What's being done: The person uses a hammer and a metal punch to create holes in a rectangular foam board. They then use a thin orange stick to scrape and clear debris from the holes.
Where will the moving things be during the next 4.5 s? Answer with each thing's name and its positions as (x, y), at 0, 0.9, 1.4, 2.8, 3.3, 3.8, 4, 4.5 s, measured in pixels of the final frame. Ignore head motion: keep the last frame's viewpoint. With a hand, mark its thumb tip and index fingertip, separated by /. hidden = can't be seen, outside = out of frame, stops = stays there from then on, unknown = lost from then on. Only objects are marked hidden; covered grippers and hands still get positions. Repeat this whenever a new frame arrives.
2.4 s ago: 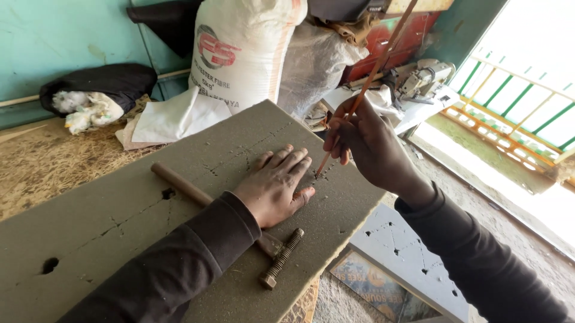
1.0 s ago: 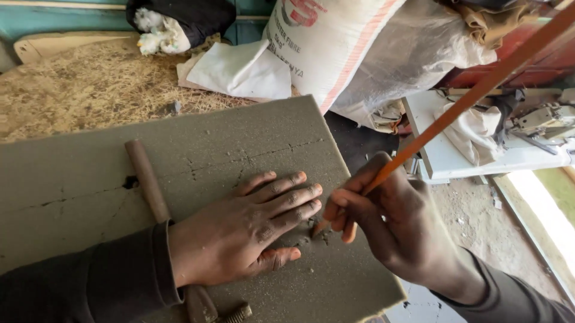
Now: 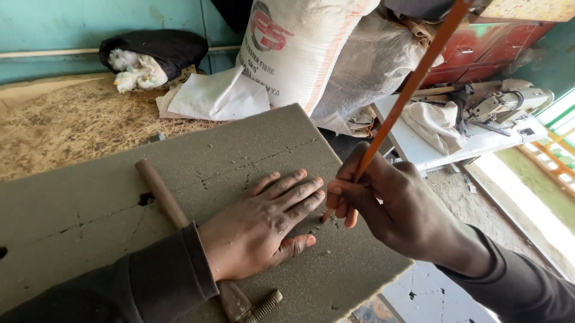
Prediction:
thin orange hacksaw blade: (397, 109) (400, 110) (378, 110) (391, 131) (400, 131) (387, 148) (396, 147) (397, 144)
right hand: (334, 188)/(338, 192) (333, 192)/(336, 197) (328, 194)/(334, 196) (332, 199)/(327, 197) (333, 187)/(332, 194) (336, 176)/(335, 180) (342, 174)/(336, 191) (333, 192)/(322, 209)

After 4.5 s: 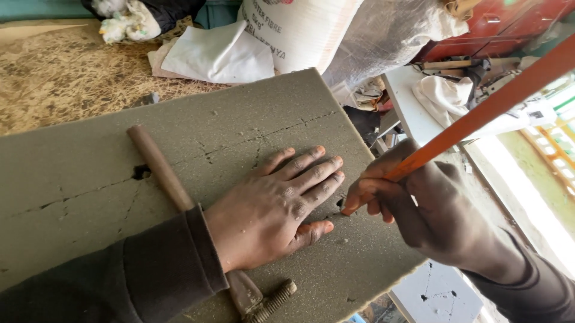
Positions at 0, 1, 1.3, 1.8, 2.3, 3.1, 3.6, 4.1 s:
thin orange hacksaw blade: (463, 128) (497, 125) (497, 120) (511, 120) (533, 129) (497, 94) (491, 93) (494, 99)
right hand: (371, 181)/(352, 198) (403, 186)/(399, 184) (400, 184)/(399, 186) (409, 184)/(403, 184) (448, 164)/(458, 169) (397, 162)/(410, 162) (391, 160)/(407, 162) (387, 165)/(393, 163)

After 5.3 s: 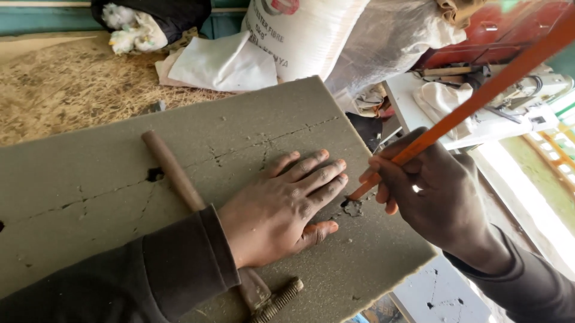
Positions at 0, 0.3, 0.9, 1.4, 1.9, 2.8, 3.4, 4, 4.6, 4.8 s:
thin orange hacksaw blade: (458, 115) (458, 114) (458, 108) (495, 118) (475, 114) (495, 126) (534, 213) (533, 229) (534, 235) (529, 233)
left hand: (336, 228)/(348, 173) (336, 229)/(347, 175) (335, 230)/(348, 174) (336, 229)/(349, 175) (338, 229)/(350, 175) (336, 229)/(349, 175) (351, 212)/(337, 209) (358, 194)/(340, 210) (348, 196)/(347, 201) (353, 193)/(350, 199)
right hand: (377, 163)/(384, 159) (375, 163)/(386, 158) (393, 161)/(390, 144) (421, 160)/(414, 154) (409, 160)/(408, 151) (435, 156)/(444, 147) outside outside outside/(574, 225) (574, 222)/(574, 226)

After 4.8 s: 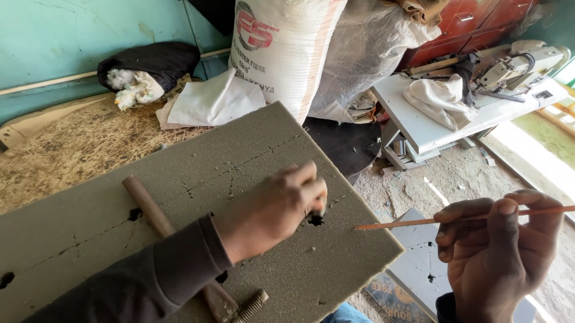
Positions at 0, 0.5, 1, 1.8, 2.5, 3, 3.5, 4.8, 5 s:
thin orange hacksaw blade: (472, 217) (468, 219) (466, 218) (469, 223) (462, 217) (358, 122) (242, 15) (250, 37) (250, 39)
small grey foam plug: (315, 210) (355, 154) hidden hidden hidden hidden hidden hidden hidden
left hand: (313, 204)/(312, 209) (317, 213)/(307, 209) (334, 251)/(301, 232) (331, 238)/(315, 222) (303, 231)/(313, 210) (222, 180)/(223, 119) (220, 175)/(220, 119) (224, 169)/(224, 117) (224, 171)/(224, 117)
right hand: (507, 200)/(509, 204) (504, 200)/(506, 205) (502, 200)/(502, 204) (498, 207)/(499, 211) (525, 205)/(514, 208) (341, 98)/(350, 91) (212, 64)/(205, 64) (220, 88)/(227, 88) (225, 82)/(230, 82)

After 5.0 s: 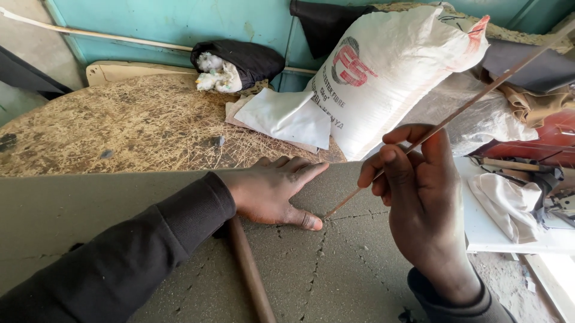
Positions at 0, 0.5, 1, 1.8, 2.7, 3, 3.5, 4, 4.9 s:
thin orange hacksaw blade: (449, 118) (437, 108) (476, 110) (385, 162) (378, 123) (382, 126) (377, 134) (380, 131) (407, 131)
left hand: (322, 225)/(329, 160) (315, 238)/(330, 160) stops
right hand: (391, 147)/(388, 146) (390, 137)/(385, 139) (410, 133)/(419, 144) (384, 157)/(373, 162) (355, 158)/(344, 158) (361, 158)/(355, 164) (353, 167)/(350, 175) (353, 162)/(352, 169) (368, 163)/(367, 166)

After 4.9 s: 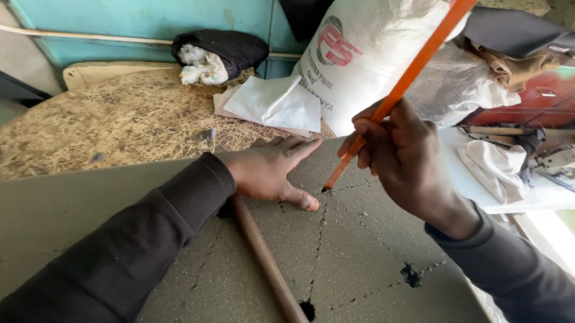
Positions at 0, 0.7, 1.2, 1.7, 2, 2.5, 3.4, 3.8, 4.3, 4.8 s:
thin orange hacksaw blade: (397, 92) (377, 104) (383, 102) (396, 103) (416, 94) (406, 90) (378, 145) (404, 100) (414, 98) (424, 117)
right hand: (363, 128)/(362, 130) (353, 128)/(355, 128) (354, 138)/(355, 137) (357, 150)/(346, 130) (366, 151)/(351, 161) (357, 147)/(355, 157) (363, 146)/(366, 161) (357, 146)/(359, 161) (357, 150)/(347, 168) (414, 106)/(399, 129)

